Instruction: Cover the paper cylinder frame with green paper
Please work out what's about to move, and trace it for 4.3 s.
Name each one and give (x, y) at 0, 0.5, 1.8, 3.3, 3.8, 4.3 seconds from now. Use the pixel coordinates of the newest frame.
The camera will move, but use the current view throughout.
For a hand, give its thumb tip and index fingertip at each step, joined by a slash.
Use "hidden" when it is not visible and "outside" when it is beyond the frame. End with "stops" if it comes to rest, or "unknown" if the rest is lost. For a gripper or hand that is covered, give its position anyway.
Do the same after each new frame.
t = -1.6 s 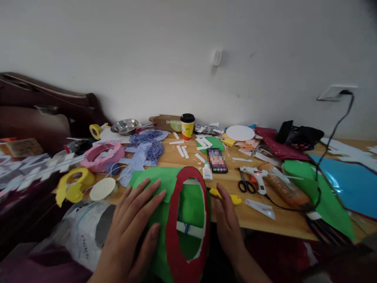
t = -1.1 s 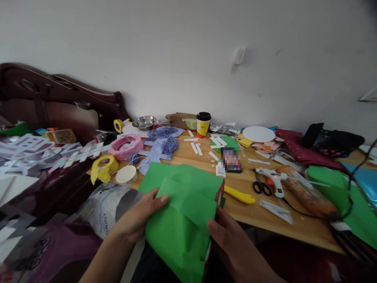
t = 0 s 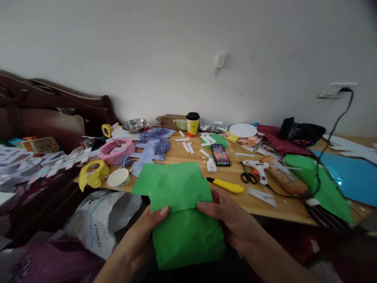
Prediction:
green paper cylinder frame with red rim: (186, 216) (187, 230) (184, 232) (168, 201) (185, 154) (193, 149)
black smartphone: (221, 155) (221, 155) (221, 155) (217, 140) hidden hidden
left hand: (167, 209)/(177, 198) (172, 224)/(182, 206) (170, 223)/(182, 207) (144, 224)/(158, 202) (182, 192)/(188, 191) (197, 176)/(203, 172)
right hand: (199, 209)/(185, 189) (225, 203)/(218, 188) (211, 260)/(193, 242) (212, 138)/(221, 132) (228, 133)/(225, 127) (222, 193)/(243, 176)

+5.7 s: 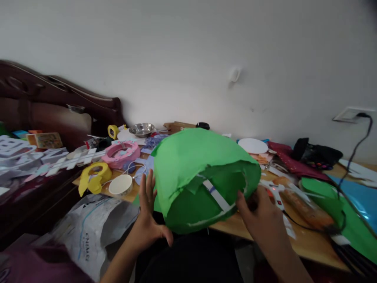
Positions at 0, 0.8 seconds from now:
green paper cylinder frame with red rim: (203, 181) (205, 196)
left hand: (172, 245)/(141, 177) (149, 177)/(154, 162)
right hand: (238, 192)/(247, 200) (242, 202)/(249, 206)

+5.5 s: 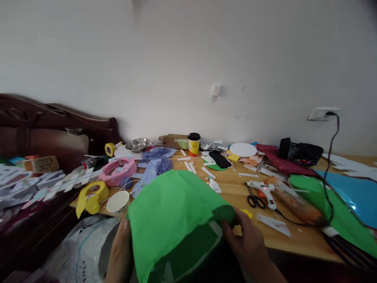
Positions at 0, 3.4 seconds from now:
green paper cylinder frame with red rim: (177, 224) (192, 237)
right hand: (224, 222)/(226, 210) (233, 235)/(228, 209)

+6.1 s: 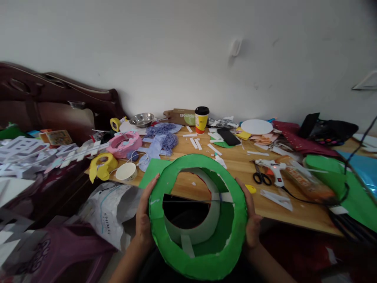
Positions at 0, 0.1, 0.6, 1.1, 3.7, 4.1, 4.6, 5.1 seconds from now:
green paper cylinder frame with red rim: (197, 216) (198, 214) (194, 208) (201, 212) (184, 166) (187, 166) (218, 150) (209, 165)
square green paper sheet: (153, 171) (153, 171) (153, 171) (153, 171) hidden (140, 161) (135, 148) (135, 151)
left hand: (142, 213)/(154, 182) (140, 211)/(154, 180) (147, 197)/(146, 174) (158, 192)/(164, 188) unknown
right hand: (259, 212)/(236, 181) (258, 212)/(237, 181) (232, 201)/(232, 180) (244, 206)/(245, 192) (192, 178)/(189, 173) (197, 181)/(193, 171) (243, 156)/(232, 158) (230, 172)/(224, 170)

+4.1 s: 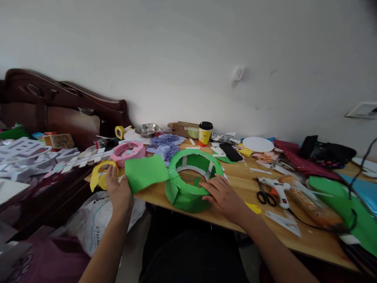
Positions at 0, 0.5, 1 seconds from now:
green paper cylinder frame with red rim: (193, 181) (225, 167) (216, 182)
square green paper sheet: (146, 172) (143, 158) (144, 161)
left hand: (124, 174)/(111, 165) (159, 156)/(159, 149) (169, 184)/(176, 171)
right hand: (203, 198)/(199, 186) (250, 175)/(239, 176) (237, 191)/(230, 188)

